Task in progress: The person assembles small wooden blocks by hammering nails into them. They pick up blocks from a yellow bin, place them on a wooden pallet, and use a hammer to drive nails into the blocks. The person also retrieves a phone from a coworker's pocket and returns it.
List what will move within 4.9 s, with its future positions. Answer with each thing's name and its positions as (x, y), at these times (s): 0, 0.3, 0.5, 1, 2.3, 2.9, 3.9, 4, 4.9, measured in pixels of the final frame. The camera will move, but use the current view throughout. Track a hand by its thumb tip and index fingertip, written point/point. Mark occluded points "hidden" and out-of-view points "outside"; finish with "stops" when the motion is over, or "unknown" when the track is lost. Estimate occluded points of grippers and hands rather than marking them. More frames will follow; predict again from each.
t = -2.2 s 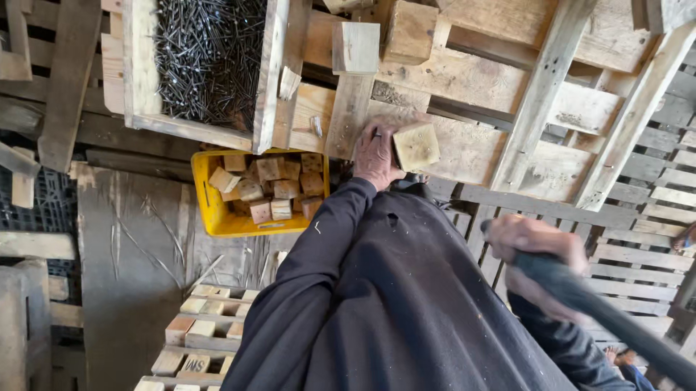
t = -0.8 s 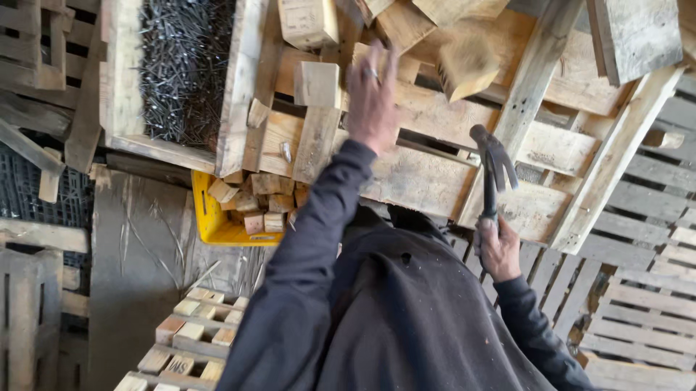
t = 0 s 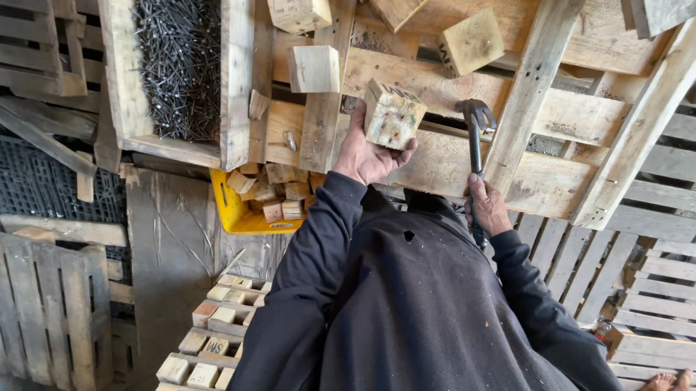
claw hammer with black grip: (475, 152) (472, 152) (486, 168) (495, 223) (468, 143) (439, 166) (556, 249) (401, 170) (410, 151)
wooden block with grey stained end: (393, 115) (401, 135) (382, 149) (381, 143) (393, 46) stops
pale wooden block with cut corner: (314, 70) (314, 70) (314, 70) (314, 70) (314, 70) (348, 100) (368, 136) (369, 135) (365, 130)
left hand: (357, 101)/(405, 113) (365, 118)/(412, 133) (347, 152)/(391, 164) (411, 165)/(361, 143) (403, 89)/(353, 53) (368, 121)/(325, 90) (377, 158)/(352, 119) (377, 159)/(351, 116) (380, 155)/(345, 114)
right hand: (473, 176)/(468, 195) (466, 193)/(461, 202) (474, 212)/(464, 208) (453, 203)/(451, 205) (471, 188)/(470, 196) (451, 198)/(454, 203) (466, 245)/(449, 198) (430, 190)/(435, 182) (434, 181)/(443, 185)

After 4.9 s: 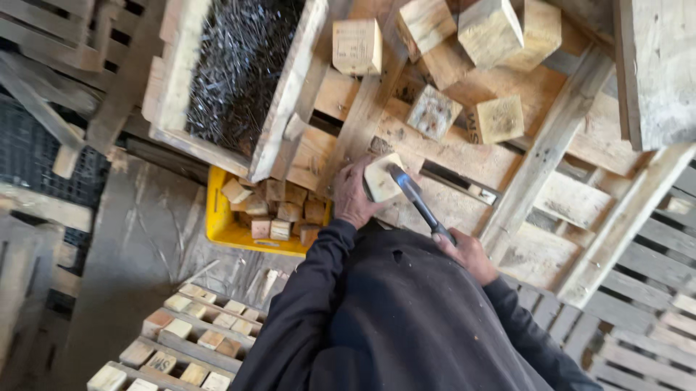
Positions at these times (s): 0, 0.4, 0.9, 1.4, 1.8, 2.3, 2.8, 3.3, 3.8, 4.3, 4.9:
claw hammer with black grip: (420, 204) (454, 191) (458, 204) (460, 196) (464, 222) (601, 320) (607, 284) (587, 273) (585, 278) (615, 285) (428, 206)
pale wooden block with cut corner: (385, 177) (384, 95) (377, 97) stops
pale wooden block with printed stamp: (357, 47) (357, 47) (364, 57) (346, 121) (384, 171) (383, 178) (381, 176) (384, 173) (386, 171) (385, 173) (381, 165)
left hand: (392, 202)/(368, 158) (383, 144)/(355, 88) (355, 70)/(371, 29) (354, 160)/(322, 127) (375, 169)/(355, 161) (391, 206)/(358, 169) (388, 204)/(355, 171) (391, 201)/(357, 166) (394, 201)/(361, 165) (393, 202)/(358, 168) (389, 189)/(352, 160)
right hand: (439, 237)/(444, 242) (463, 226)/(464, 233) (459, 228)/(459, 243) (456, 216)/(455, 233) (465, 249)/(468, 249) (513, 286)/(501, 267) (507, 269)/(488, 254) (515, 277)/(490, 251) (474, 260)/(465, 243) (521, 282)/(492, 256) (446, 242)/(451, 242)

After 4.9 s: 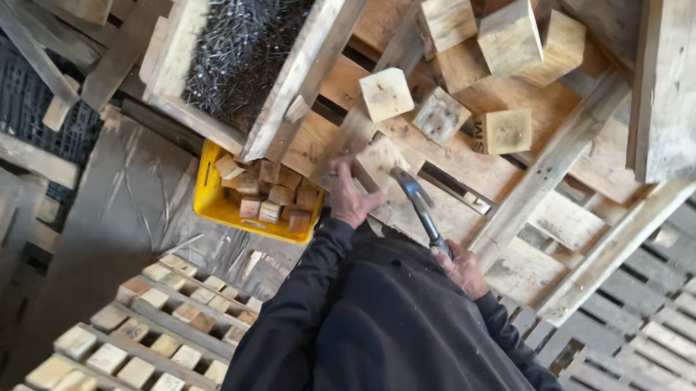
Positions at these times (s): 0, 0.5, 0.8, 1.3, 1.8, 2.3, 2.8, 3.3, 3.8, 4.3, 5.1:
claw hammer with black grip: (422, 212) (453, 220) (447, 220) (448, 218) (450, 221) (441, 226) (442, 220) (440, 223) (435, 222) (434, 227) (442, 223)
pale wooden block with printed stamp: (381, 164) outside outside outside stops
wooden block with rough rusty end: (448, 22) (448, 22) (449, 28) (412, 53) (407, 31) (421, 39) stops
whitish wooden block: (510, 38) (510, 38) (510, 38) (510, 38) (510, 38) (515, 48) (442, 65) (365, 23) stops
wooden block with black T mark: (462, 65) (462, 65) (462, 65) (462, 65) (462, 65) (462, 65) (462, 65) (462, 65) (492, 60) (474, 85) (474, 85)
reddish wooden block: hidden (504, 10) (504, 10) (504, 10) (504, 10) (504, 10) (504, 10) (504, 10) (504, 10) (504, 18) (428, 109)
left hand: (385, 190)/(352, 156) (380, 24)/outside (473, 48)/outside (390, 56)/(372, 34) (419, 64)/(360, 21) (486, 96)/(507, 23) (401, 43)/(427, 53) (442, 113)/(456, 45) (499, 5)/(497, 25) (472, 64)/outside (387, 86)/(424, 107)
right hand: (435, 250)/(439, 251) (457, 250)/(457, 260) (450, 249)/(450, 257) (446, 245)/(444, 255) (449, 246)/(445, 259) (442, 251)/(439, 263) (441, 246)/(437, 256) (441, 249)/(437, 259) (439, 249)/(434, 254) (437, 252)/(432, 258) (441, 249)/(442, 262)

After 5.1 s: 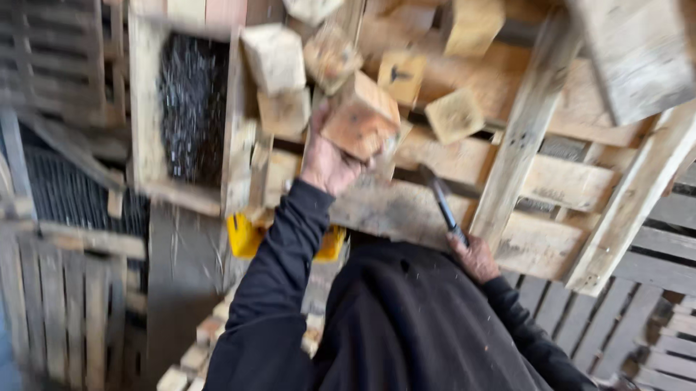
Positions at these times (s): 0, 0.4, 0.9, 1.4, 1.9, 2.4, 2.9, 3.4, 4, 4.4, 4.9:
claw hammer with black grip: (445, 209) (453, 209) (503, 321) (481, 263) (419, 224) (461, 200) (444, 206) (447, 200) (414, 213) (451, 248) (520, 186)
reddish wooden block: (361, 117) (368, 205) (369, 197) (370, 193) (366, 196) (386, 104) outside stops
yellowish wooden block: (474, 25) (474, 25) (474, 25) (474, 25) (474, 25) (474, 25) (474, 25) (438, 66) (354, 213) (412, 233) (397, 228)
left hand: (318, 109)/(365, 112) (330, 201)/(371, 200) (382, 218)/(340, 192) (382, 212)/(343, 189) (380, 211)/(344, 191) (397, 139)/(348, 104) (492, 50)/outside (388, 35)/(427, 44) (341, 223)/(338, 190) (381, 227)/(381, 195) (408, 255)/(417, 217)
right hand: (448, 235)/(457, 247) (456, 228)/(462, 235) (495, 351)/(459, 303) (455, 290)/(452, 286) (446, 243)/(455, 241) (461, 236)/(465, 240) (448, 237)/(460, 236) (450, 227)/(462, 223) (407, 244)/(429, 242) (430, 275)/(441, 282) (495, 215)/(505, 213)

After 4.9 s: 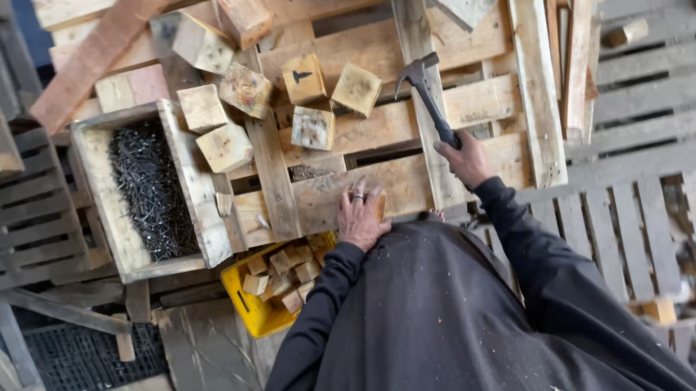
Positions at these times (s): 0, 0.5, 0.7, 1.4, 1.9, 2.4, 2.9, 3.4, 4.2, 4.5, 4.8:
claw hammer with black grip: (432, 106) (402, 31) (434, 49) stops
wooden block with grey stained end: (313, 128) (313, 128) (313, 128) (313, 128) (313, 128) (313, 128) (313, 128) (313, 128) (334, 137) (365, 205) (346, 203)
yellowish wooden block: (368, 204) (363, 195) (364, 195) (338, 195) (349, 183) (357, 198) (360, 195) (324, 200) (292, 209) (310, 210) (309, 209)
left hand: (389, 222)/(378, 185) (387, 212)/(348, 165) (385, 209)/(345, 164) (334, 216)/(314, 194) (347, 208)/(320, 164) (339, 185)/(350, 202) (365, 210)/(339, 175) (309, 223)/(343, 185) (329, 234)/(302, 185) (328, 229)/(297, 193) (331, 232)/(296, 187)
right hand: (436, 147)/(447, 145) (416, 41)/(413, 24) (390, 163)/(380, 151) (362, 202)/(367, 171) (367, 171)/(369, 168) (378, 172)/(368, 174) (388, 188)/(379, 178) (372, 242)/(355, 216) (350, 161)/(356, 115) (378, 218)/(369, 182) (369, 218)/(350, 184)

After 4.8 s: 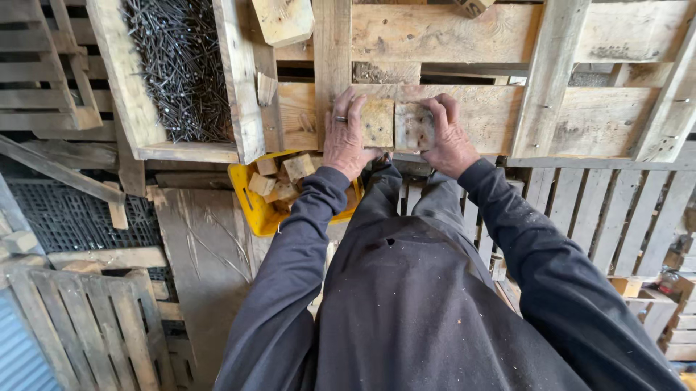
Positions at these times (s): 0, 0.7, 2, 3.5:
wooden block stamped SM: (474, 5) (474, 5) (474, 5) (648, 143)
wooden block with grey stained end: (414, 126) (493, 132) stops
yellowish wooden block: (375, 123) (371, 120) (358, 115) (366, 127)
left hand: (386, 155)/(364, 91) (411, 106)/(401, 96) (393, 111)/(389, 86) (518, 165)/(515, 103)
right hand: (431, 150)/(426, 104) (480, 137)/(529, 61) (580, 181)/(626, 168) (583, 150)/(627, 120)

